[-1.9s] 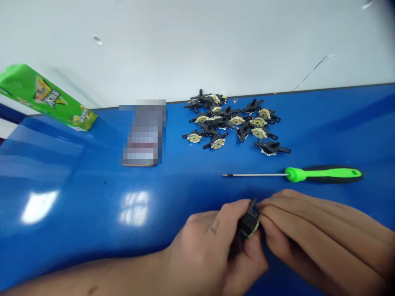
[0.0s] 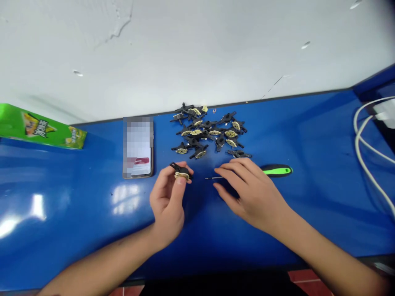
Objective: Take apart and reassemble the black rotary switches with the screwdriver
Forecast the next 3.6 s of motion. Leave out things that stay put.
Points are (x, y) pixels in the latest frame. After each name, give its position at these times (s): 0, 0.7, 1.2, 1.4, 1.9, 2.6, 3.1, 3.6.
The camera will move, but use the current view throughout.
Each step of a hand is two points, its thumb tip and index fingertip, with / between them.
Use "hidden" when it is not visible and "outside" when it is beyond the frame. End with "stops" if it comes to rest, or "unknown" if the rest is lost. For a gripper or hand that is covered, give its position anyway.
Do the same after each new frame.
green and black screwdriver: (267, 171) (256, 176) (260, 194) (256, 201) (252, 204) stops
black rotary switch: (181, 173) (185, 169) (185, 168) (186, 170) (188, 170) (190, 171) stops
left hand: (183, 173)/(184, 165) (189, 165)/(185, 167) (192, 165)/(185, 167) (192, 167)/(185, 168) (196, 169)/(187, 170) (198, 170)/(189, 171) stops
right hand: (219, 180)/(215, 173) (265, 178)/(257, 170) (264, 198)/(259, 190) (260, 205)/(255, 202) (257, 209)/(255, 206) stops

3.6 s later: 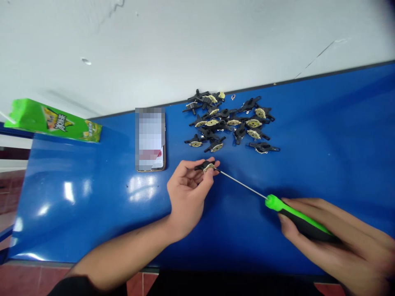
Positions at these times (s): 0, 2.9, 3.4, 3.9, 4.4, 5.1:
green and black screwdriver: (276, 204) hidden hidden hidden (273, 223) (273, 229)

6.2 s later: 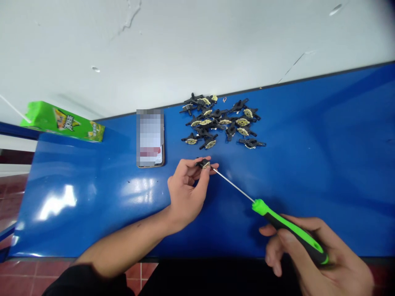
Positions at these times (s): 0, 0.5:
left hand: (211, 165)/(204, 165) (215, 168)/(212, 162)

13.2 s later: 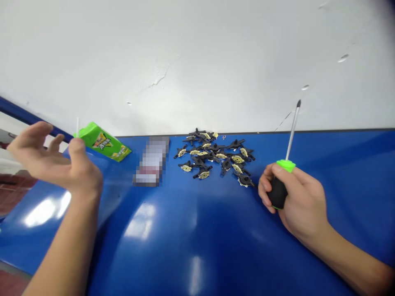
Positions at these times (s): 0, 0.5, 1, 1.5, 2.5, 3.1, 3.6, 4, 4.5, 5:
green and black screwdriver: (285, 167) (278, 173) (236, 202) (231, 202) (263, 175) (272, 170) (278, 166) (251, 162) (243, 188) (243, 191)
black rotary switch: (186, 168) (189, 174) (174, 176) (178, 181) (181, 153) stops
black rotary switch: (237, 159) (237, 159) (237, 159) (237, 159) (237, 159) (241, 154) (235, 193) (221, 177) (200, 174) (187, 171)
left hand: (91, 147)/(54, 134) (191, 175)/(198, 169) (177, 165)/(180, 169) (178, 165)/(182, 177) (192, 192)/(199, 169) (246, 155)/(242, 160) (239, 180)/(233, 183) (231, 171)/(220, 172) (204, 164)/(202, 172) (190, 157)/(191, 166)
right hand: (268, 163)/(267, 177) (268, 177)/(262, 181) (236, 208)/(231, 198) (231, 207)/(227, 199) (267, 185)/(265, 181) (281, 180)/(274, 178) (283, 176)/(275, 177) (258, 171)/(250, 174) (248, 195)/(246, 186) unknown

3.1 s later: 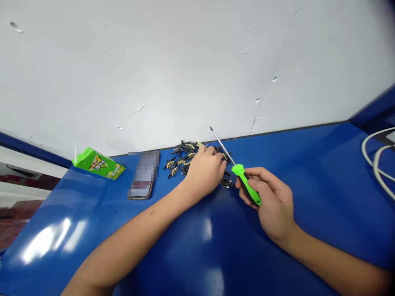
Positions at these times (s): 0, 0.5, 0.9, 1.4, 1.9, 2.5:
green and black screwdriver: (238, 170) (243, 166) (224, 166) (218, 189) (221, 192) (224, 196)
black rotary switch: (221, 160) (213, 194) (202, 182) (183, 182) (174, 180) (173, 182)
left hand: (224, 160)/(223, 165) (213, 182)/(211, 186) (207, 176)/(202, 178) (184, 172)/(185, 180) (174, 168)/(176, 175) (174, 168)/(177, 177)
right hand: (245, 178)/(242, 177) (247, 174)/(243, 176) (229, 173)/(226, 176) (222, 195)/(221, 187) unknown

